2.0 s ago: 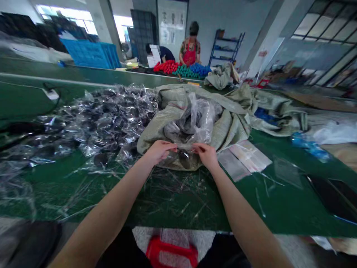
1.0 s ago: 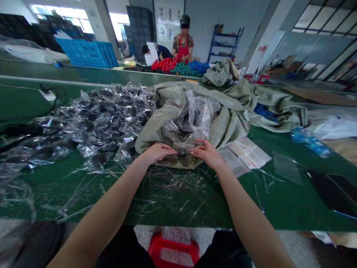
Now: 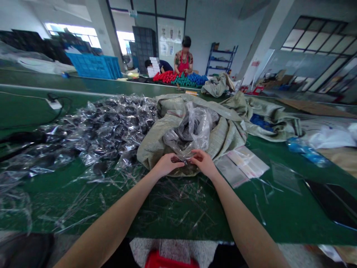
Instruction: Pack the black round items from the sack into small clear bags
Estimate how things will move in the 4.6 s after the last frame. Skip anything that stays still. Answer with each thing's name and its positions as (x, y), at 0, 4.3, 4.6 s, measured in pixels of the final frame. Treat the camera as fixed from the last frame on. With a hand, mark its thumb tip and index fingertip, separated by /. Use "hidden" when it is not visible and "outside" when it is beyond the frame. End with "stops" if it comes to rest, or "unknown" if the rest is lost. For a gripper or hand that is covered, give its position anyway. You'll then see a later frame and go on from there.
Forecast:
small clear plastic bag: hidden (238, 162) (229, 148)
left hand: (185, 164)/(181, 162) (187, 145)/(184, 141) (196, 135)/(193, 136)
right hand: (190, 159)/(191, 153) (245, 153)/(248, 156) (233, 135)/(239, 136)

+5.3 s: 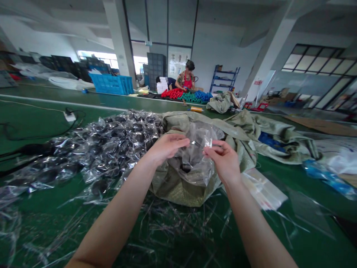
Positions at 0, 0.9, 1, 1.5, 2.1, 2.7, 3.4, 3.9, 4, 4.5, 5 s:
black round item: (186, 167) (186, 167) (186, 167) (186, 167) (186, 167) (199, 148) (189, 152) (191, 149) (191, 149) (194, 146) (195, 146)
small clear plastic bag: (200, 144) (203, 155) (203, 159) (202, 160) (181, 151) (177, 142) (185, 146) (186, 142) (186, 142) (187, 141) (190, 142)
left hand: (190, 140)/(189, 141) (202, 150)/(191, 153) (208, 160)/(194, 153) (197, 153)/(192, 161) (172, 141)/(168, 147) (171, 139)/(169, 144) (182, 143)/(177, 149) (184, 145)/(182, 147) (185, 145)/(183, 147) (187, 144)/(190, 142) (188, 147)/(190, 148)
right hand: (206, 147)/(212, 144) (207, 151)/(206, 155) (209, 151)/(209, 155) (209, 155)/(213, 160) (193, 154)/(192, 155) (196, 154)/(197, 137) (187, 155)/(189, 148) (189, 152)/(191, 146) (189, 152)/(192, 145) (193, 149)/(194, 141) (194, 150)/(192, 142)

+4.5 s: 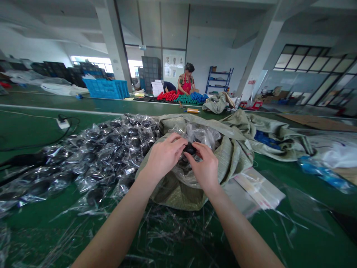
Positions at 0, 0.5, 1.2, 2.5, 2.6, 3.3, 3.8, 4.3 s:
black round item: (190, 149) (191, 149) (196, 142) (194, 142) (194, 144) (192, 148) (192, 152) (191, 154)
small clear plastic bag: (183, 144) (186, 145) (190, 170) (189, 149) (190, 149) (189, 148) (188, 150) (189, 154)
left hand: (183, 147)/(186, 145) (184, 150)/(186, 151) (188, 174)/(187, 173) (190, 151)/(190, 152) (191, 152)/(191, 153) (187, 150)/(185, 152) (187, 146)/(183, 148) (188, 151)/(186, 155)
right hand: (189, 153)/(190, 144) (190, 153)/(188, 145) (196, 148)/(199, 140) (196, 147)/(199, 142) (196, 147)/(198, 143) (193, 153)/(193, 145) (192, 156)/(189, 147) (190, 158)/(186, 150)

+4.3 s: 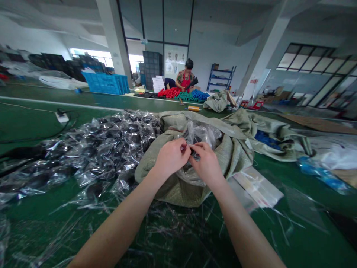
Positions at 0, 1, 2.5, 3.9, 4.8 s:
black round item: (192, 152) (191, 133) (193, 145) (192, 171) (188, 184)
small clear plastic bag: (190, 151) (198, 133) (195, 144) (193, 164) (188, 174)
left hand: (189, 148)/(187, 152) (183, 132)/(185, 133) (184, 132)/(184, 133) (186, 155)/(184, 157) (192, 160)/(190, 155)
right hand: (191, 156)/(187, 148) (214, 127)/(215, 121) (210, 139)/(208, 141) (206, 158)/(205, 160) (194, 162)/(191, 163)

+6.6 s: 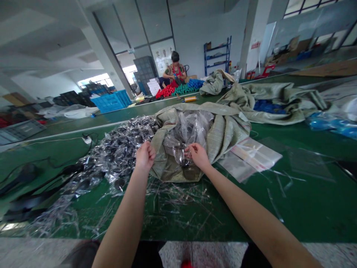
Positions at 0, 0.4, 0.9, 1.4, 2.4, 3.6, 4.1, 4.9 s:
black round item: (186, 162) (184, 162) (184, 162) (180, 160) (178, 150) (176, 149) (179, 148) (179, 150)
small clear plastic bag: (182, 156) (183, 156) (183, 157) (182, 154) (176, 148) (175, 147) (179, 146) (179, 147)
left hand: (154, 144)/(152, 147) (175, 155)/(175, 158) (169, 159)/(170, 158) (175, 152)/(175, 154) (166, 144)/(167, 147) (161, 138)/(163, 146) (170, 146)/(171, 153) (173, 148)/(174, 154)
right hand: (188, 146)/(189, 148) (188, 146)/(189, 147) (188, 146)/(189, 147) (189, 143)/(190, 144) (182, 140)/(185, 139) (182, 139)/(184, 140) (185, 137)/(186, 136) (184, 136)/(185, 137)

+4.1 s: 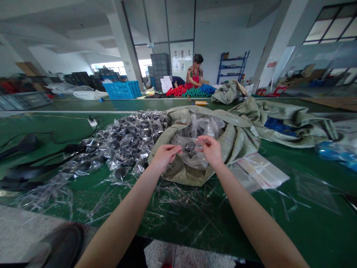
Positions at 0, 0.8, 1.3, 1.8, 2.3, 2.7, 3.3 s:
black round item: (190, 150) (190, 151) (190, 151) (188, 152) (186, 153) (187, 157) hidden
small clear plastic bag: (190, 147) (190, 148) (188, 147) (185, 147) (185, 150) (186, 154) hidden
left hand: (182, 146)/(181, 153) (185, 149)/(183, 155) (185, 149)/(184, 151) (183, 150)/(182, 151) (184, 153)/(184, 154) (188, 158)/(186, 158) (159, 128)/(153, 130)
right hand: (199, 140)/(199, 139) (198, 139)/(198, 139) (196, 140)/(196, 139) (194, 145)/(194, 146) (191, 148)/(192, 149) (191, 156)/(192, 153) (211, 150)/(208, 157)

